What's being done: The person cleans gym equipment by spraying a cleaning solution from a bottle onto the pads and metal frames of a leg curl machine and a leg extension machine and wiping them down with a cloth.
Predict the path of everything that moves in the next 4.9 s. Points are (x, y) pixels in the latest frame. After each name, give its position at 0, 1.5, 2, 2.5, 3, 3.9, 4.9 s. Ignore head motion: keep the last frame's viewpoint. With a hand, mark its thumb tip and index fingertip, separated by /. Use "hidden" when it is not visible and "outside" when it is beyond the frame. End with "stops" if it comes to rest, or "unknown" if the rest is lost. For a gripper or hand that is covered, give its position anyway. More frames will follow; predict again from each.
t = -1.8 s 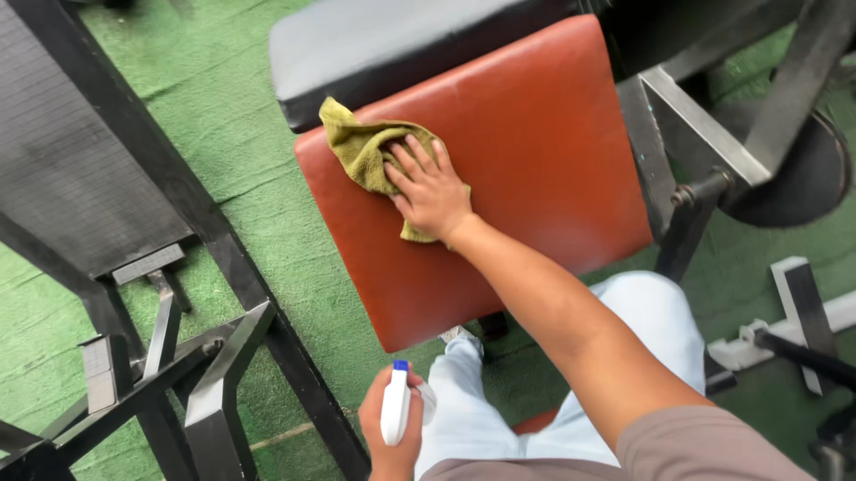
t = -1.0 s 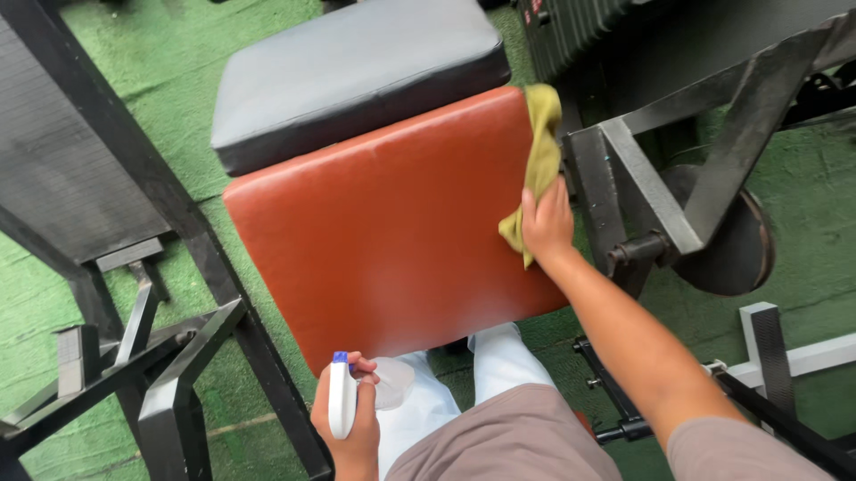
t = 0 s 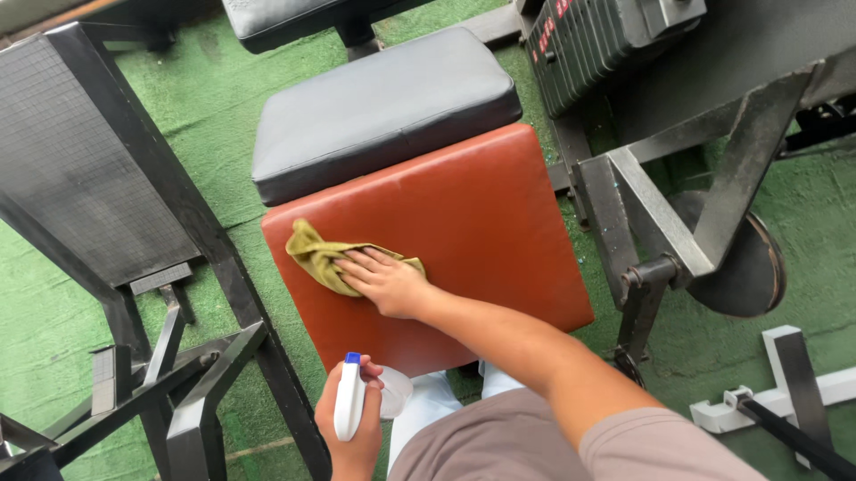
yellow-green cloth: (334, 262) (507, 132) (506, 129) (500, 124) (373, 116) (373, 118) (286, 178)
white spray bottle with blue nozzle: (358, 397) (317, 256) (354, 254) (352, 298) (304, 379) (284, 347) (313, 325)
left hand: (372, 381)/(369, 361) (316, 237)/(319, 223) (351, 232)/(353, 218) (355, 285)/(340, 254) (309, 369)/(302, 343) (293, 333)/(294, 312) (321, 316)/(325, 300)
right hand: (376, 287)/(345, 270) (503, 158)/(517, 128) (502, 159)/(516, 128) (520, 133)/(519, 115) (383, 144)/(370, 115) (393, 162)/(385, 114) (335, 200)/(304, 208)

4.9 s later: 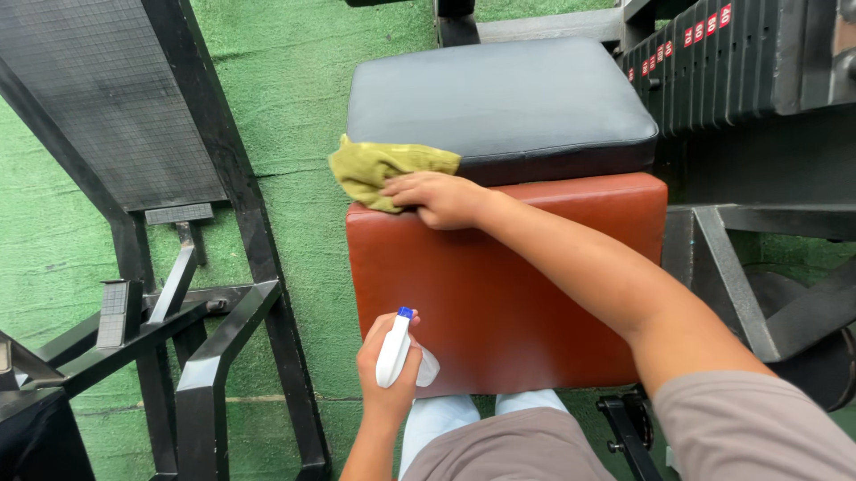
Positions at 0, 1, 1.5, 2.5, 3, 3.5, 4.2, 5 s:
yellow-green cloth: (381, 168) (386, 186) (609, 155) (621, 169) (609, 301) (609, 212) (610, 347) (392, 327)
white spray bottle with blue nozzle: (401, 351) (422, 398) (415, 407) (406, 427) (464, 435) (503, 471) outside outside
left hand: (411, 343)/(419, 327) (431, 396)/(442, 377) (427, 405)/(437, 388) (416, 425)/(429, 407) (474, 430)/(493, 411) (514, 457)/(530, 441) (494, 480)/(511, 458) outside
right hand: (427, 204)/(392, 205) (402, 251)/(363, 221) (597, 184)/(603, 158) (627, 172)/(632, 154) (628, 310)/(642, 290) (635, 189)/(642, 178) (632, 346)/(644, 338) (395, 376)/(392, 338)

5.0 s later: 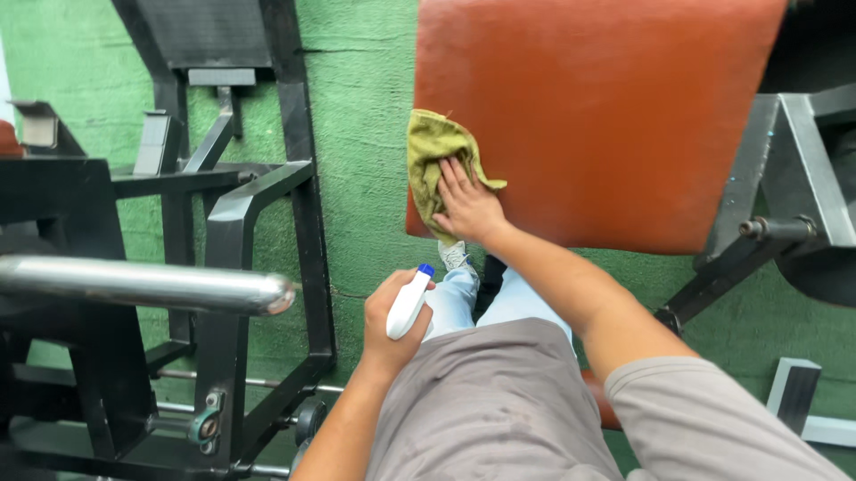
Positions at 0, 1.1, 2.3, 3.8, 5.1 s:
yellow-green cloth: (439, 163) (500, 207) (524, 114) (702, 83) outside
white spray bottle with blue nozzle: (409, 305) (388, 318) (517, 210) outside outside
left hand: (421, 303)/(431, 288) (397, 313)/(408, 300) (535, 198)/(541, 183) outside outside
right hand: (433, 217)/(438, 174) (520, 233)/(516, 208) (542, 142)/(539, 108) (708, 108)/(743, 78) outside

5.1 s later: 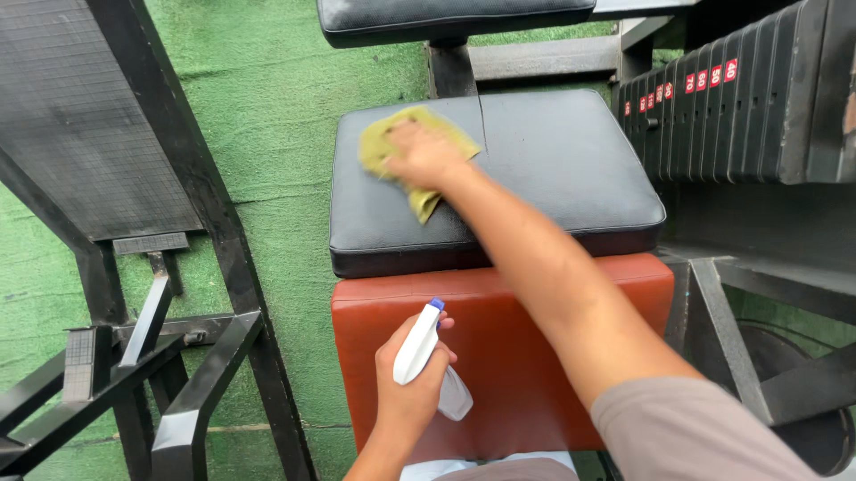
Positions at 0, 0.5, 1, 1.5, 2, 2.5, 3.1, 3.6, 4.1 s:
yellow-green cloth: (408, 154) (496, 106) (414, 175) (497, 118) (406, 208) (590, 130) (352, 227) (348, 159) (379, 227)
white spray bottle with blue nozzle: (429, 361) (432, 375) (430, 373) (427, 372) (432, 381) (430, 381) (429, 382) (425, 377) (431, 406)
left hand: (439, 352)/(446, 315) (447, 369)/(455, 347) (443, 369)/(451, 345) (439, 371)/(449, 344) (443, 378)/(450, 352) (442, 381)/(450, 352) (441, 391)/(448, 362) (434, 388)/(436, 359) (441, 412)/(450, 385)
right hand: (388, 158)/(396, 127) (464, 110)/(480, 91) (399, 193)/(404, 161) (464, 124)/(490, 100) (396, 240)/(393, 195) (561, 137)/(598, 114) (352, 260)/(331, 235) (333, 191)/(352, 179) (396, 276)/(372, 237)

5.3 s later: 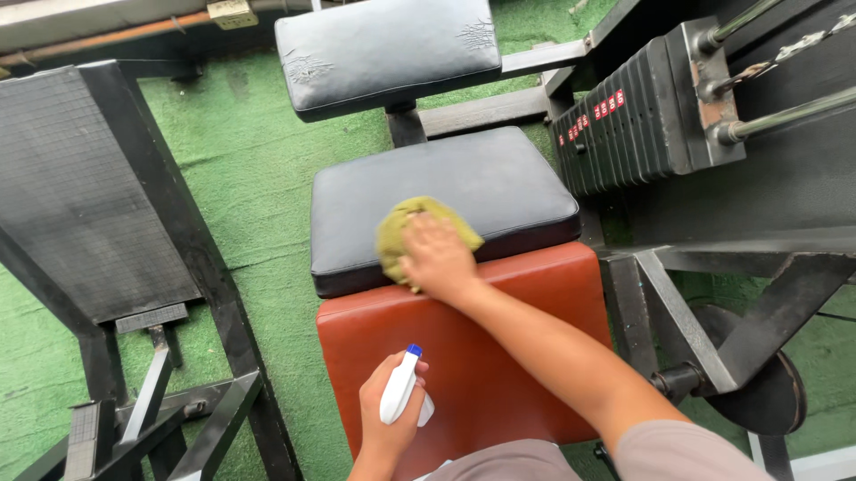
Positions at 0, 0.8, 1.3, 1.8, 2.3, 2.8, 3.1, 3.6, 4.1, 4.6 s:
yellow-green cloth: (421, 234) (517, 154) (552, 180) (571, 263) (511, 382) (550, 358) (546, 373) (514, 309) (443, 279) (383, 354)
white spray bottle with blue nozzle: (404, 389) (403, 423) (408, 396) (417, 468) outside (413, 455) (416, 443) outside outside outside
left hand: (416, 380)/(422, 360) (411, 398)/(420, 406) (419, 392)/(422, 373) (424, 455)/(428, 436) outside/(444, 478) (418, 440)/(417, 428) (420, 423)/(421, 410) (412, 479)/(405, 456) outside outside
right hand: (408, 255)/(406, 228) (509, 143)/(527, 142) (544, 170)/(552, 191) (565, 276)/(560, 252) (515, 410)/(496, 382) (543, 389)/(540, 353) (543, 389)/(547, 357) (511, 346)/(496, 315) (436, 322)/(431, 288) (407, 380)/(375, 368)

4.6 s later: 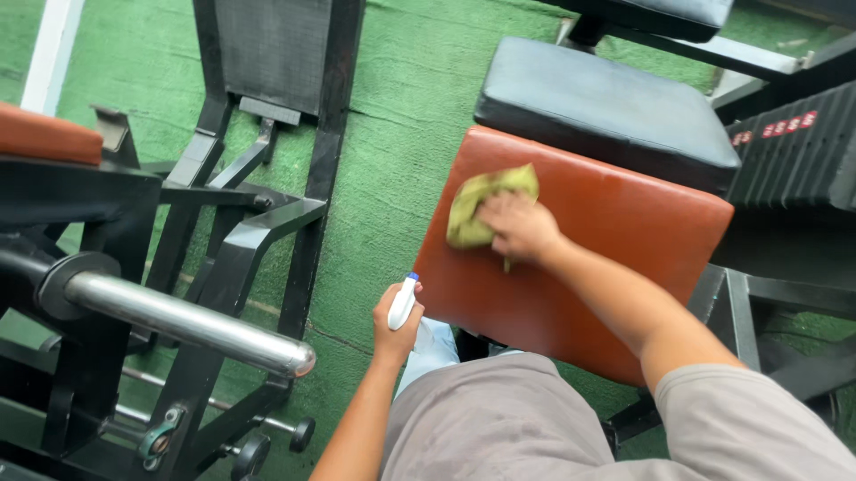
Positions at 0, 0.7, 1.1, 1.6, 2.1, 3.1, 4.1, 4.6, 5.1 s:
yellow-green cloth: (487, 204) (461, 171) (415, 272) (648, 203) (553, 180) (667, 263) (672, 274) (665, 278) (666, 214)
white spray bottle with blue nozzle: (404, 307) (380, 316) (374, 312) (391, 298) (449, 291) (551, 299) (577, 285) (574, 283) (550, 276)
left hand: (417, 306)/(420, 287) (392, 312)/(395, 296) (387, 309)/(389, 291) (403, 297)/(408, 278) (460, 292)/(471, 274) (559, 303)/(572, 288) (583, 284)/(592, 275) (581, 283)/(595, 271) (557, 278)/(570, 264)
right hand: (490, 239)/(476, 211) (455, 211)/(447, 179) (422, 300)/(405, 278) (631, 231)/(655, 189) (517, 202)/(538, 175) (653, 268)/(689, 255) (664, 281)/(694, 267) (633, 291)/(642, 269) (627, 220)/(665, 197)

